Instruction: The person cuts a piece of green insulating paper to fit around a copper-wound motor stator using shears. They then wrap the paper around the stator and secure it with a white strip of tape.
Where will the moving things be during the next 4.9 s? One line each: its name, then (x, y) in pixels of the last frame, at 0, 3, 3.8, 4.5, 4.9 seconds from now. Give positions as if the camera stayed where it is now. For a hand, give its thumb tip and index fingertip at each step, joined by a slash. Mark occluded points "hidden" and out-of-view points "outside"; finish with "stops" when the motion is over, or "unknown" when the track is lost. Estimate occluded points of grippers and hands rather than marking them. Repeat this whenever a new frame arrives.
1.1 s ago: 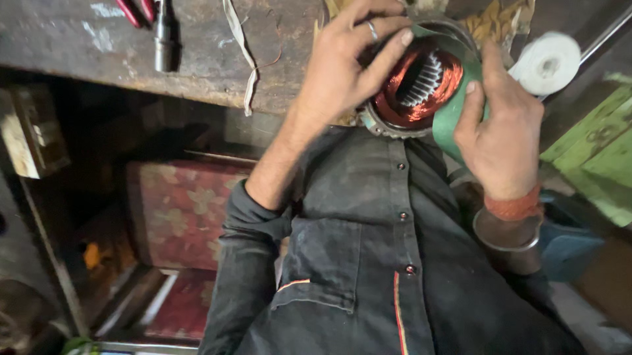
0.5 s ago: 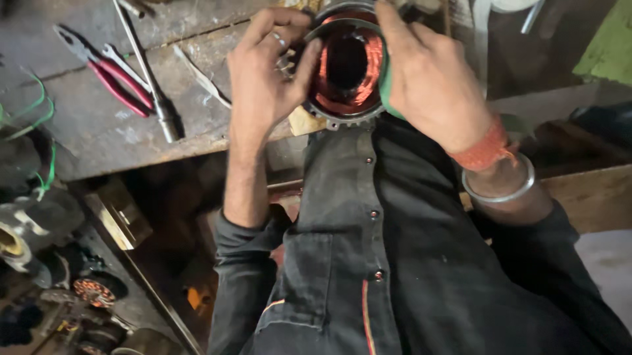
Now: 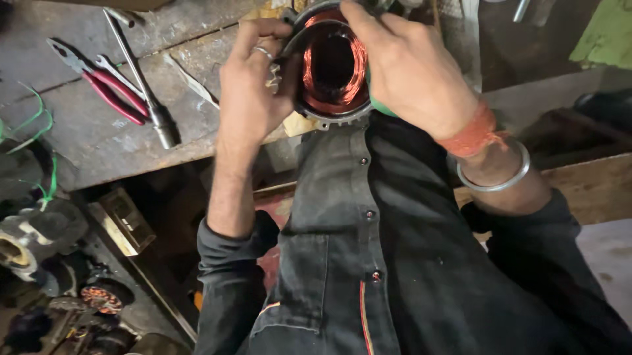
long green insulating paper strip: (373, 84) (385, 121) (378, 118) (369, 114) (368, 87)
copper-wound motor stator: (334, 63) (340, 76) (339, 79) (334, 75) (336, 73)
right hand: (368, 46)/outside (378, 69)/(370, 46) (363, 89)/(365, 46) (356, 87)/(352, 41) (361, 89)/(354, 36)

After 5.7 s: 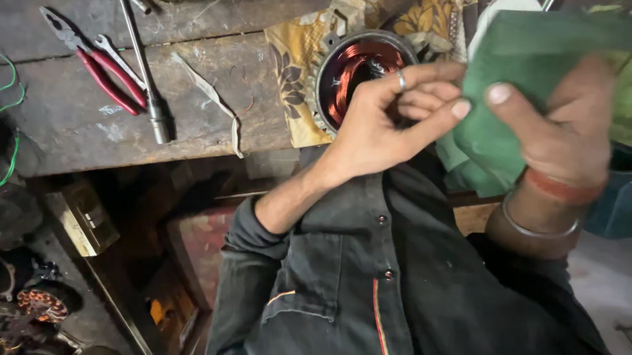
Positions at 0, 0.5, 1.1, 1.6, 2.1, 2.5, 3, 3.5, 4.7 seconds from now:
long green insulating paper strip: (523, 89) (549, 138) (555, 109) (520, 111) (525, 110) (520, 103) (493, 95) (488, 90) (460, 95)
left hand: (454, 114)/(455, 71) (490, 104)/(505, 80) (511, 76)/(518, 66) (498, 23)/(490, 45) outside/(435, 23) outside/(435, 28) (484, 4)/(485, 26) (471, 10)/(474, 25) (435, 25)/(442, 1)
right hand: (499, 92)/(507, 75) (543, 119)/(553, 104) (554, 101)/(564, 100) (548, 59)/(554, 55) (552, 50)/(580, 75) (529, 61)/(536, 48) (504, 76)/(504, 30) (509, 79)/(503, 64) (489, 108)/(492, 95)

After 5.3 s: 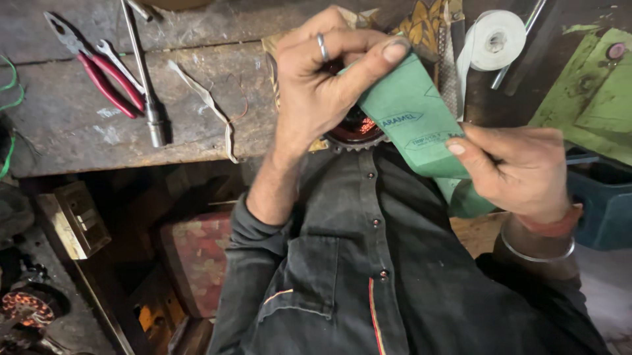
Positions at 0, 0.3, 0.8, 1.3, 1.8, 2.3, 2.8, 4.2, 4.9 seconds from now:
long green insulating paper strip: (420, 123) (427, 123) (419, 107) (452, 75) (418, 37) outside outside (554, 56) (550, 42)
brass-handled shears: hidden hidden hidden hidden outside (498, 43) (443, 96) (451, 139) (450, 141)
left hand: (397, 48)/(389, 37) (406, 38)/(397, 33) (391, 80)/(363, 46) (346, 62)/(347, 51) (340, 40)/(333, 29) (384, 10)/(377, 3) (410, 21)/(395, 1) (471, 42)/(471, 51) (474, 44)/(473, 49)
right hand: (454, 137)/(461, 126) (462, 135)/(462, 123) (461, 115)/(458, 109) (456, 54)/(446, 31) outside (479, 100)/(484, 84) (431, 96)/(429, 97) (417, 188)/(420, 178) (410, 178)/(415, 182)

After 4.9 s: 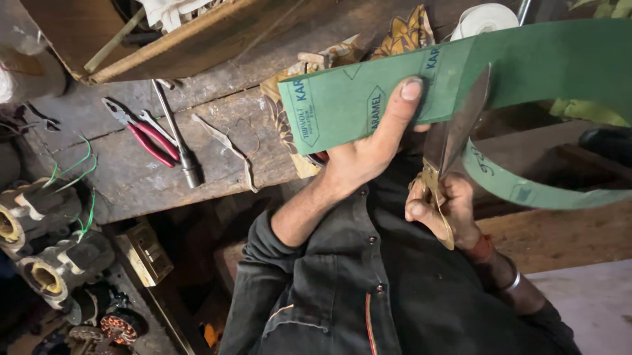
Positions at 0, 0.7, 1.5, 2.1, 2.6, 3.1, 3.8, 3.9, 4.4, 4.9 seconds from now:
long green insulating paper strip: (499, 69) (508, 81) (477, 48) hidden hidden hidden hidden hidden hidden hidden
folded green insulating paper piece: hidden hidden (350, 61) (338, 93) (351, 93) (345, 123) (361, 103) (364, 102) (345, 103) (347, 118)
brass-handled shears: (441, 163) (431, 159) (421, 97) (409, 96) (408, 133) stops
left hand: (413, 90)/(421, 89) (406, 90)/(413, 82) (382, 53)/(384, 54) (369, 129)/(363, 92) (348, 131)/(348, 102) (341, 150)/(331, 114) (326, 115)/(315, 96) (330, 110)/(322, 90) (328, 127)/(321, 114) (318, 127)/(309, 122)
right hand: (408, 203)/(416, 205) (401, 196)/(412, 189) (393, 131)/(395, 130) (419, 125)/(433, 117) unknown

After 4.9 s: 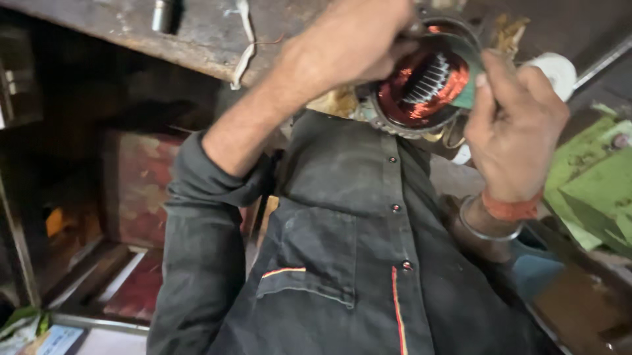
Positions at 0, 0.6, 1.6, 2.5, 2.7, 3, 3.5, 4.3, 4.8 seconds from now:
folded green insulating paper piece: (456, 54) (462, 46) (485, 42) (507, 28) (510, 34) (504, 48) (485, 22) (498, 32) (482, 34)
left hand: (406, 44)/(403, 30) (420, 42)/(409, 30) (425, 33)/(435, 9) (486, 34)/(484, 6) (497, 42)/(483, 22) (508, 109)/(513, 87) (506, 89)/(508, 73) (505, 83)/(510, 43) (446, 28)/outside
right hand: (485, 74)/(487, 50) (487, 77)/(493, 47) (491, 90)/(508, 75) (490, 99)/(498, 67) (487, 105)/(484, 85) (522, 107)/(526, 84) (476, 115)/(487, 110) (519, 100)/(543, 68) (512, 102)/(525, 82)

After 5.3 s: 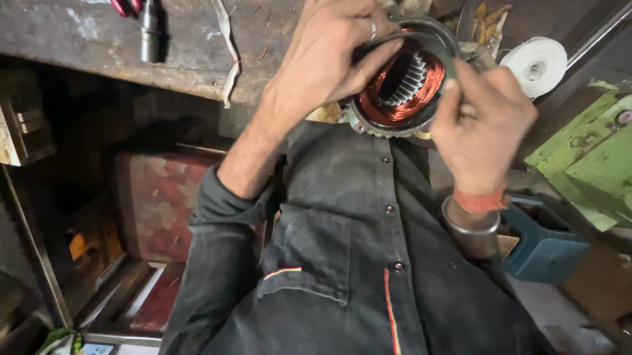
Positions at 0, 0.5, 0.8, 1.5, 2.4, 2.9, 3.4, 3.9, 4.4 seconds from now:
folded green insulating paper piece: (434, 44) (435, 51) (428, 47) (512, 33) (455, 41) (515, 20) (605, 7) (602, 28) (591, 29)
brass-handled shears: (464, 44) (464, 44) (464, 44) (464, 44) (464, 44) (462, 116) (474, 144) (502, 139) (499, 137)
left hand: (394, 47)/(397, 32) (401, 51)/(411, 26) (396, 52)/(411, 28) (468, 33)/outside (455, 44)/(447, 13) (505, 46)/outside (575, 47)/outside (579, 53)/outside (573, 51)/(578, 4)
right hand: (460, 88)/(460, 69) (452, 87)/(452, 60) (444, 68)/(449, 53) (517, 53)/(511, 49) (466, 111)/(472, 107) (430, 123)/(434, 130) (410, 177)/(427, 162) (426, 162)/(443, 159) (423, 154)/(442, 172)

